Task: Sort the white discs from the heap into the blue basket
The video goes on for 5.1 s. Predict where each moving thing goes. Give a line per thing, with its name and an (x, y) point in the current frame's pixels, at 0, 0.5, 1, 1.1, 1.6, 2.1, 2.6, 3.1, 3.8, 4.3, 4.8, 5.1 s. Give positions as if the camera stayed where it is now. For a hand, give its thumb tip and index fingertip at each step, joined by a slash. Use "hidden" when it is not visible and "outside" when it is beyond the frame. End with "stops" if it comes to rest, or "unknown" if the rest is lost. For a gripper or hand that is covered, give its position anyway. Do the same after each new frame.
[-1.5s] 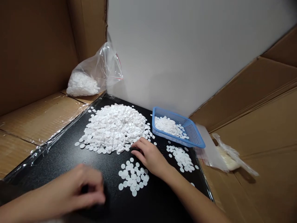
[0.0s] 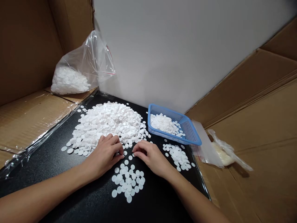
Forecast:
left hand: (122, 153)/(121, 156) (125, 153)/(126, 152) (125, 156)/(121, 156) (125, 156)/(121, 156) (120, 158)/(124, 163) (121, 157)/(124, 160) (109, 162)/(113, 161) (118, 172)/(122, 166) (120, 179)/(127, 174) (119, 176)/(118, 177) (124, 189)/(127, 170) (122, 186)/(123, 173)
right hand: (135, 153)/(133, 155) (137, 151)/(136, 153) (137, 145)/(136, 147) (135, 148)/(135, 151) (136, 152)/(131, 153) (133, 156)/(131, 160) (133, 158)/(125, 166) (130, 152)/(124, 152) (124, 148)/(122, 150) (130, 152)/(129, 155) (129, 148)/(128, 151) (133, 154)/(134, 158)

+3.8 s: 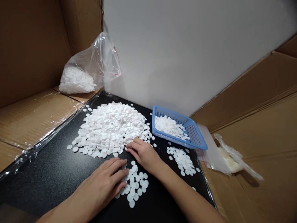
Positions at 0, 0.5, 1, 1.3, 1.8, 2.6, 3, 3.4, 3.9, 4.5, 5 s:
left hand: (123, 179)/(131, 174) (122, 177)/(121, 178) (127, 190)/(131, 170) (125, 187)/(126, 173) (126, 188)/(127, 172) (124, 181)/(124, 175) (127, 189)/(125, 175) (129, 194)/(133, 168) (127, 191)/(132, 173) stops
right hand: (128, 148)/(125, 150) (134, 153)/(133, 156) (132, 149)/(131, 152) (136, 155)/(137, 159) (130, 153)/(128, 154) (140, 157)/(141, 156) (137, 148)/(133, 149) (132, 151)/(133, 154) (132, 152)/(130, 153) (139, 153)/(140, 155) (148, 148)/(146, 153)

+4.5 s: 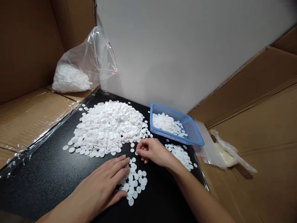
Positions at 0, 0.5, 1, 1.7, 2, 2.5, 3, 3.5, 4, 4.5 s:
white plastic disc: hidden hidden hidden (133, 145) (130, 151) (130, 154) stops
left hand: (126, 190)/(132, 172) (126, 188)/(131, 171) (124, 189)/(128, 174) (126, 195)/(128, 176) (123, 190)/(126, 176) (124, 191)/(125, 177) (124, 190)/(126, 177) (125, 190)/(126, 177) (124, 188)/(127, 174) (125, 161)/(125, 163)
right hand: (137, 152)/(138, 154) (146, 147)/(144, 151) (143, 155)/(138, 151) (134, 146)/(133, 147) (131, 152)/(132, 154) (133, 151)/(135, 155) (136, 146)/(139, 150) (142, 143)/(136, 145) (136, 151)/(138, 151) (140, 157)/(139, 159)

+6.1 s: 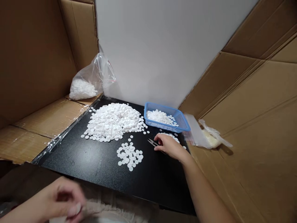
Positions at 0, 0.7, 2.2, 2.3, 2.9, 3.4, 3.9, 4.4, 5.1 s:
metal thread snips: (155, 144) (158, 132) (148, 137) (148, 137) (147, 137) (147, 137) (147, 137) (153, 138) (157, 146)
white plastic disc: hidden (148, 135) (141, 132) (140, 133) (142, 134) (142, 133) (142, 133) (139, 126) hidden
right hand: (156, 148)/(155, 143) (147, 133)/(149, 139) (148, 136)/(142, 128) (147, 137)/(141, 128) (147, 137)/(142, 128) (147, 137)/(142, 129) (147, 137)/(141, 129) (152, 138)/(149, 134) (132, 139)/(126, 140)

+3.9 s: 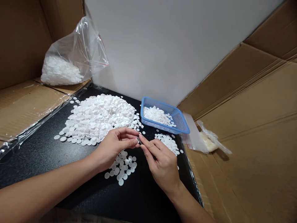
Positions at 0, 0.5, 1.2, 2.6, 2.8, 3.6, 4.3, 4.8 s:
metal thread snips: (144, 147) (149, 142) (152, 152) (152, 152) (152, 152) (152, 152) (152, 152) hidden
white plastic disc: (137, 140) (134, 131) hidden hidden hidden hidden hidden hidden
left hand: (143, 140)/(140, 134) (135, 132)/(133, 130) (109, 157)/(115, 154) (117, 167)/(119, 150) (119, 169)/(120, 151) (109, 154)/(112, 141) (107, 168)/(109, 150) unknown
right hand: (144, 145)/(137, 134) (147, 142)/(143, 137) (123, 143)/(116, 145) (123, 148)/(122, 150) (128, 142)/(127, 144) (129, 144)/(127, 146) (153, 138)/(154, 141) (124, 147)/(125, 148)

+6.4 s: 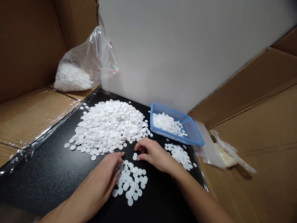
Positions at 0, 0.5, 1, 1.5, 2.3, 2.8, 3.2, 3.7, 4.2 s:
metal thread snips: hidden hidden hidden hidden hidden (161, 155) (166, 145) (167, 159) (159, 152)
left hand: (118, 169)/(124, 165) (119, 171)/(124, 165) (119, 171)/(124, 165) (118, 169)/(125, 164) (119, 154)/(126, 152) (127, 153)/(126, 157) (146, 151)/(143, 147) (146, 151)/(147, 153) (148, 154)/(140, 154)
right hand: (137, 158)/(136, 153) (129, 159)/(129, 158) (129, 154)/(129, 157) (133, 152)/(130, 152) (141, 151)/(139, 153) (161, 160)/(160, 156) (165, 146)/(158, 133) (153, 153)/(149, 155) (156, 154)/(150, 135)

